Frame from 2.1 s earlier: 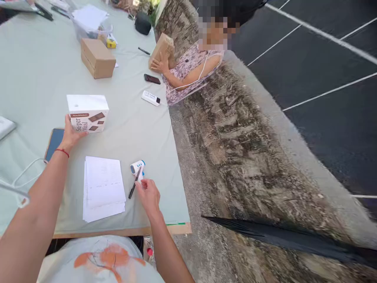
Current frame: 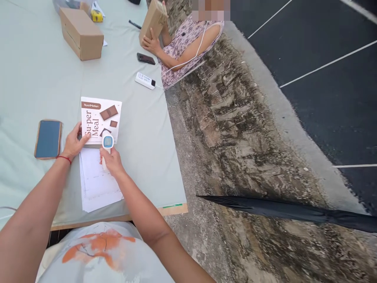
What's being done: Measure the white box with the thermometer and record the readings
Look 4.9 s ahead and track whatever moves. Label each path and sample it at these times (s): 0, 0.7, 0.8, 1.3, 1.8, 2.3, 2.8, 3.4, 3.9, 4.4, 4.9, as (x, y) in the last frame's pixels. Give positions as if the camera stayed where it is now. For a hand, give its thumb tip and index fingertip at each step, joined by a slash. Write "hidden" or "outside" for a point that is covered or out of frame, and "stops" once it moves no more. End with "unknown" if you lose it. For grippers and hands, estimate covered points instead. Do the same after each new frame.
white Super Meal box: (101, 122) (101, 123) (101, 122) (98, 122) (95, 116) (100, 125) stops
white and blue infrared thermometer: (107, 146) (108, 147) (108, 147) (113, 148) (139, 151) (137, 159) (138, 163) stops
black pen: (123, 183) (123, 183) (123, 183) (123, 183) (123, 183) (123, 183) (129, 178) (116, 151) (126, 153) (129, 168) (136, 172)
stack of white paper sheets: (100, 181) (100, 181) (100, 181) (100, 181) (100, 181) (100, 181) (100, 181) (102, 181) (113, 183) (110, 184) (110, 184)
left hand: (91, 135)/(86, 123) (91, 135)/(84, 122) (91, 135)/(84, 122) (88, 135)/(79, 121) (87, 134)/(78, 118) (87, 152)/(75, 137) (86, 166)/(95, 157) (76, 175)/(89, 164) (90, 176)/(100, 169) (111, 175)/(109, 157) (113, 175)/(110, 158)
right hand: (101, 149)/(102, 151) (101, 149)/(102, 151) (100, 149)/(101, 151) (105, 153)/(108, 155) (126, 160)/(125, 156) (133, 167)/(135, 163) (132, 174)/(131, 175) (114, 153)/(112, 151) (124, 157)/(123, 156) (127, 163)/(121, 159) (128, 159)/(122, 155)

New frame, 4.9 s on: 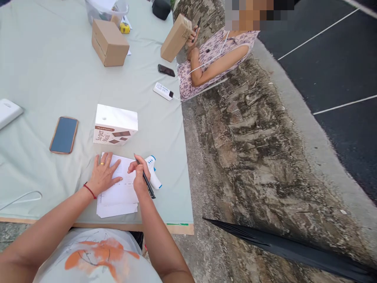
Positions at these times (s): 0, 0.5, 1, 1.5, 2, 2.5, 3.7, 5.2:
black pen: (145, 178) (124, 163) (120, 160) stops
left hand: (120, 177)/(119, 160) (109, 178)/(109, 162) (107, 178)/(106, 161) stops
right hand: (139, 164)/(132, 158) (112, 156)/(110, 155) (109, 155)/(110, 157) stops

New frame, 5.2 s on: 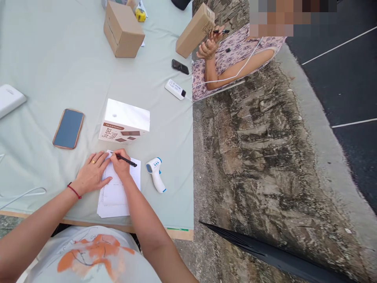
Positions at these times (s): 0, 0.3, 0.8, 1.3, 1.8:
black pen: (125, 160) (127, 161) (126, 160) (130, 161) (126, 179)
right hand: (114, 154)/(114, 156) (116, 154)/(116, 155) (116, 154)/(116, 155) (117, 154)/(117, 156) (136, 174)/(133, 163)

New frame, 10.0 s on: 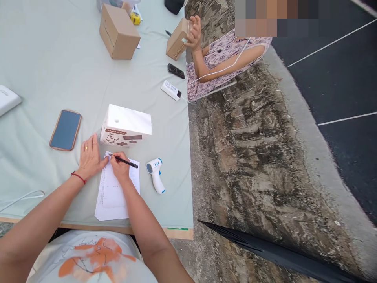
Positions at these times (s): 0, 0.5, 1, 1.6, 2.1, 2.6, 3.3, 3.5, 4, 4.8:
white and blue infrared thermometer: (156, 175) (156, 175) (156, 175) (156, 175) (156, 175) (156, 175) (154, 167) (148, 163) (128, 151) (127, 152)
black pen: (124, 161) (124, 162) (124, 161) (127, 161) (125, 162) (121, 179) (113, 181) stops
left hand: (106, 156)/(95, 134) (107, 156)/(96, 134) (107, 156)/(96, 134) (106, 155)/(96, 134) (106, 156)/(96, 134) (106, 155)/(95, 133) (109, 142)/(100, 122) (106, 137)/(100, 126) (106, 137)/(103, 131) (106, 137)/(103, 130)
right hand: (113, 156)/(112, 158) (113, 157)/(113, 159) (113, 157)/(113, 158) (116, 157)/(115, 158) (115, 157)/(115, 158) (129, 169)/(122, 162) (151, 174)/(157, 169) (145, 169)/(143, 168) (123, 154)/(121, 157) (123, 156)/(120, 157)

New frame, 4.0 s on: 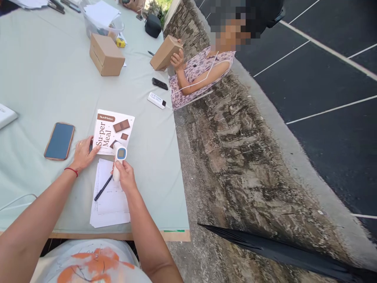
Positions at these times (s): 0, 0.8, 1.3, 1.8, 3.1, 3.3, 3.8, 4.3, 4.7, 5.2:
white and blue infrared thermometer: (120, 158) (118, 159) (144, 163) (146, 165) (146, 177) stops
black pen: (103, 188) (103, 188) (103, 188) (103, 188) (119, 169) (116, 170) stops
left hand: (99, 146)/(96, 141) (99, 146)/(97, 140) (99, 146)/(91, 133) unknown
right hand: (115, 161)/(114, 164) (115, 162)/(113, 163) (136, 169)/(136, 170) (141, 173)/(147, 166) (109, 165)/(109, 165) stops

